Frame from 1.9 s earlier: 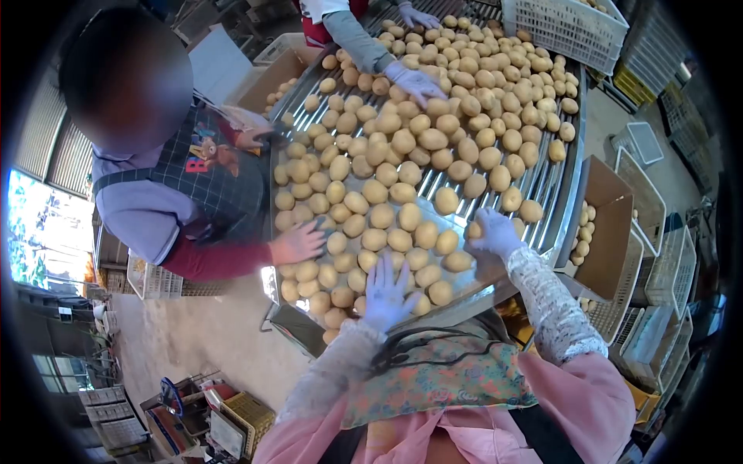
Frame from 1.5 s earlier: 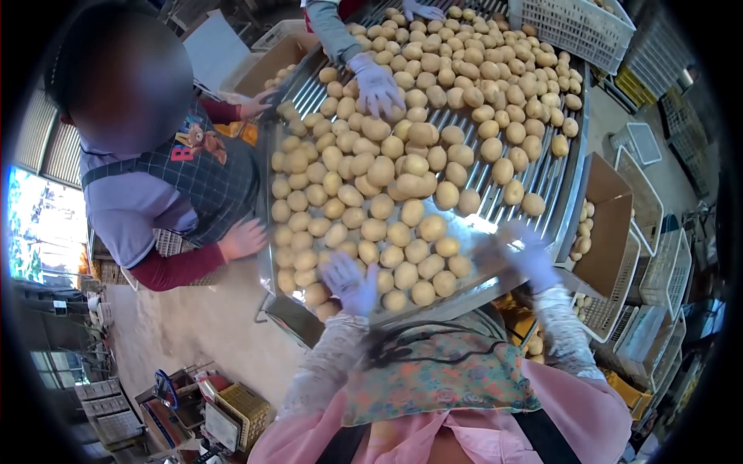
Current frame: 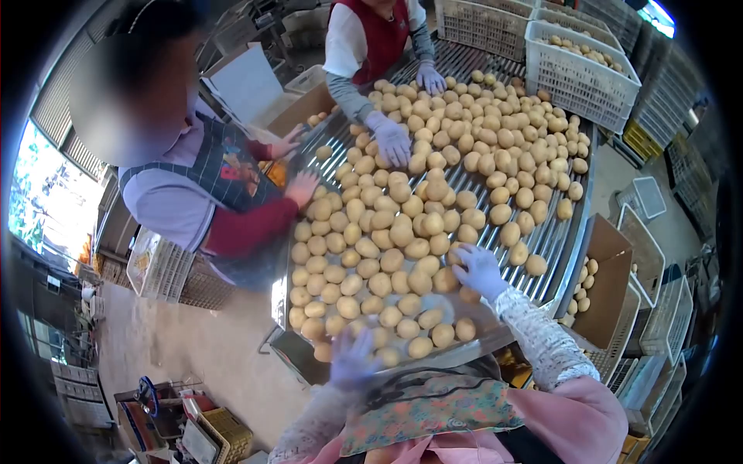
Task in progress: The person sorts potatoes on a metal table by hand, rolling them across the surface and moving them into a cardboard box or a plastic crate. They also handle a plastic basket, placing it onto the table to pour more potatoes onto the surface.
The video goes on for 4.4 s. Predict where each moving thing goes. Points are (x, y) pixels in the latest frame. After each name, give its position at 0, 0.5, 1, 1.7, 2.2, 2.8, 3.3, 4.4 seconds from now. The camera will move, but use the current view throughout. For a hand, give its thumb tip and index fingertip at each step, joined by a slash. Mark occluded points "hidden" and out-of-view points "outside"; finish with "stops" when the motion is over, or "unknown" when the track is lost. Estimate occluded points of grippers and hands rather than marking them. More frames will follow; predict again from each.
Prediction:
left hand: (379, 355)/(367, 329) (384, 343)/(376, 318) (354, 311)/(338, 294) (369, 299)/(364, 285) (430, 310)/(426, 292) (393, 336)/(374, 311) (352, 329)/(339, 308) (455, 306)/(444, 273)
right hand: (450, 276)/(447, 256) (460, 280)/(454, 266) (380, 358)/(364, 351) (405, 287)/(398, 265) (465, 304)/(457, 288) (506, 306)/(506, 282) (404, 358)/(394, 342) (468, 315)/(462, 299)

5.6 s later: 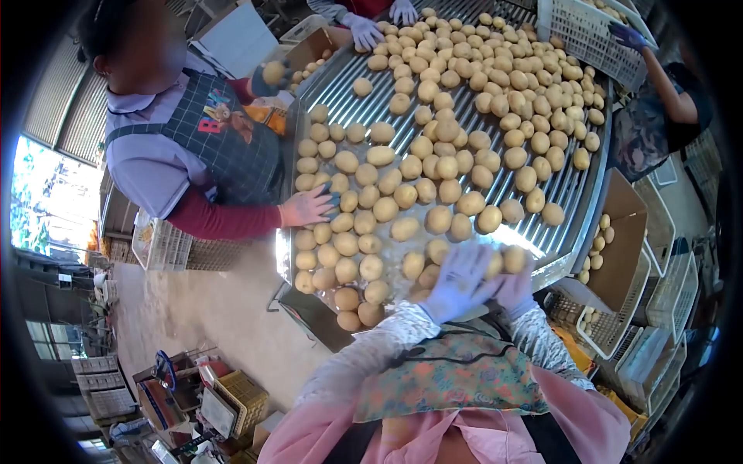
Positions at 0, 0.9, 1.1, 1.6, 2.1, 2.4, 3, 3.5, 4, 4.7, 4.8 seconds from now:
left hand: (479, 275)/(475, 249) (359, 276)/(342, 253) (395, 264)/(375, 241) (443, 278)/(439, 248) (413, 294)/(395, 264) (407, 256)/(385, 230) (386, 256)/(360, 232) (398, 293)/(384, 262) (420, 296)/(407, 266) (424, 283)/(405, 256) (427, 280)/(407, 253)
right hand: (520, 255)/(502, 248) (418, 294)/(402, 278) (439, 284)/(435, 266) (495, 227)/(496, 194) (448, 212)/(444, 196) (459, 189)/(454, 159) (597, 234)/(610, 227) (475, 284)/(487, 260) (563, 251)/(578, 231) (524, 254)/(539, 229) (507, 260)/(508, 236)

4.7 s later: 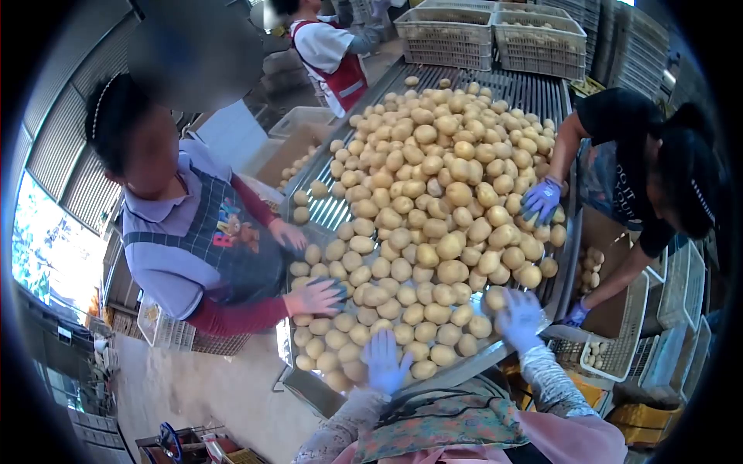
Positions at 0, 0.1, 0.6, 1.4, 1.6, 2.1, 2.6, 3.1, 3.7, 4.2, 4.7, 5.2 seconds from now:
yellow potato: hidden hidden hidden hidden hidden (471, 343) (536, 299) hidden hidden hidden hidden hidden
left hand: (411, 356)/(390, 334) (412, 353)/(391, 332) (379, 384)/(369, 360) (397, 335)/(392, 321) (412, 304)/(407, 285) (466, 344)/(459, 312) (395, 366)/(382, 342) (375, 373)/(357, 351) (361, 366)/(341, 346) (399, 349)/(379, 327) (359, 360)/(342, 340) (388, 375)/(375, 351)
right hand: (501, 315)/(512, 289) (485, 323)/(482, 302) (445, 364)/(435, 347) (415, 379)/(401, 364) (418, 380)/(404, 367) (469, 332)/(467, 312) (539, 312)/(547, 293) (414, 378)/(406, 362) (396, 386)/(382, 376) (464, 331)/(462, 307) (409, 366)/(395, 343) (400, 311)/(393, 303)

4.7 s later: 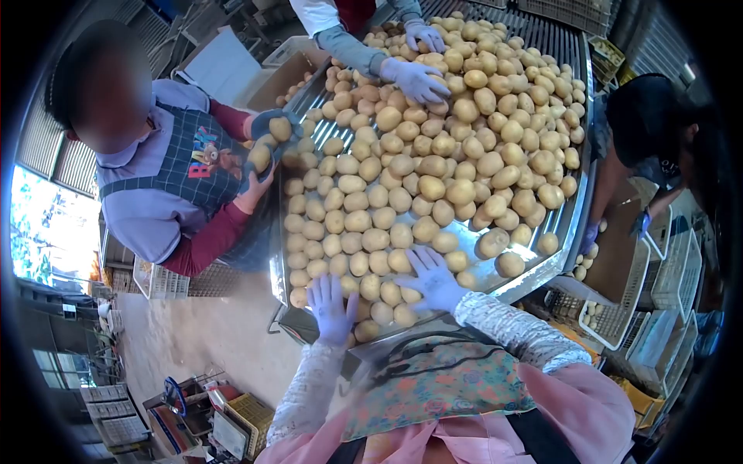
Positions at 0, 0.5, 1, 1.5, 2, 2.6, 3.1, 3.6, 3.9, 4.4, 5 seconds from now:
yellow potato: hidden hidden hidden hidden hidden (465, 269) (495, 275) hidden hidden hidden hidden
left hand: (358, 298)/(340, 276) (388, 315)/(375, 288) (356, 319)/(339, 296) (411, 265)/(390, 239) (388, 231)/(392, 215) (469, 283)/(462, 246) (427, 285)/(425, 257) (368, 311)/(357, 289) (388, 313)/(373, 290) (398, 291)/(374, 270) (367, 275)/(339, 259)
right hand: (411, 306)/(397, 280) (404, 244)/(396, 235) (386, 219)/(377, 211) (436, 268)/(432, 246) (431, 285)/(427, 264) (462, 265)/(455, 252) (496, 259)/(490, 254) (580, 241)/(582, 228) (455, 301)/(445, 273) (420, 288)/(412, 272) (385, 299)/(369, 278)

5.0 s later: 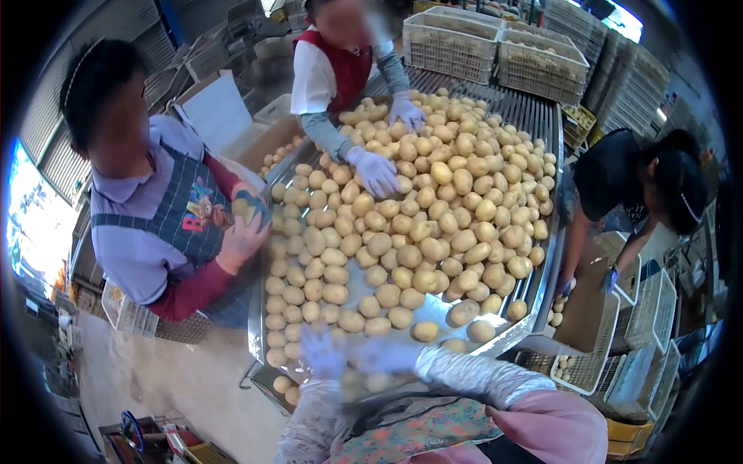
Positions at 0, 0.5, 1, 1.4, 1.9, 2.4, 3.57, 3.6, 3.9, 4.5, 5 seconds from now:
yellow potato: hidden hidden hidden hidden hidden hidden hidden hidden (397, 230) (506, 360) hidden
left hand: (344, 341)/(319, 324) (373, 346)/(356, 321) (337, 353)/(319, 334) (350, 376)/(336, 353) (340, 348)/(324, 331) (365, 340)/(334, 326) (371, 363)/(357, 340) (365, 371)/(350, 348) (349, 354)/(324, 338) (370, 341)/(345, 322) (338, 356)/(321, 335)
right hand: (363, 363)/(348, 343) (437, 224)/(447, 194) (408, 345)/(403, 308) (401, 376)/(377, 356) (363, 399)/(348, 388) (413, 242)/(410, 222) (404, 244)/(396, 232) (407, 231)/(399, 218) (400, 235)/(396, 221) (502, 355)/(501, 348) (539, 403)/(539, 403)

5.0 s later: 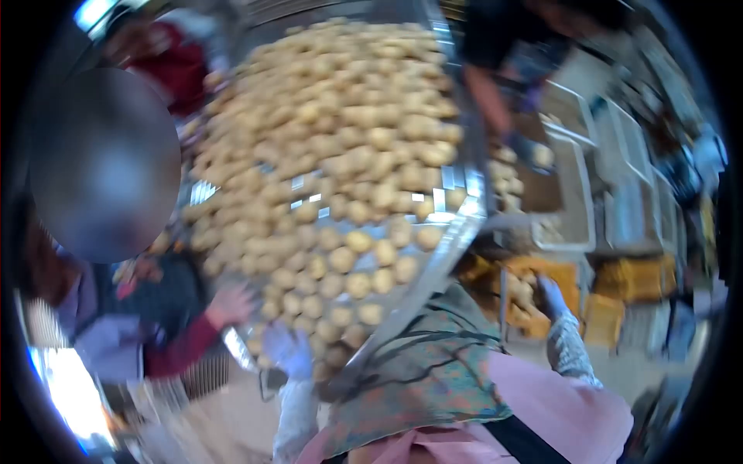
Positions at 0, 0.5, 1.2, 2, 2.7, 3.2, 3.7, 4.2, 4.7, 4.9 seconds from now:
yellow potato: hidden hidden hidden hidden hidden hidden (323, 224) (516, 257) hidden hidden
left hand: (308, 330)/(283, 320) (320, 368)/(298, 355) (319, 364)/(302, 351) (340, 293)/(314, 282) (329, 331)/(305, 317) (355, 323)/(334, 305) (368, 324)/(351, 307) (342, 324)/(324, 305) (330, 356)/(314, 339) (310, 360)/(287, 346)
right hand: (536, 281)/(537, 281) (387, 303)/(366, 294) (371, 332)/(342, 331) (359, 245)/(348, 212) (371, 312)/(361, 307) (373, 273)/(353, 251) (334, 241)/(318, 219) (507, 272)/(504, 256) (411, 278)/(391, 251) (382, 299)/(359, 272)

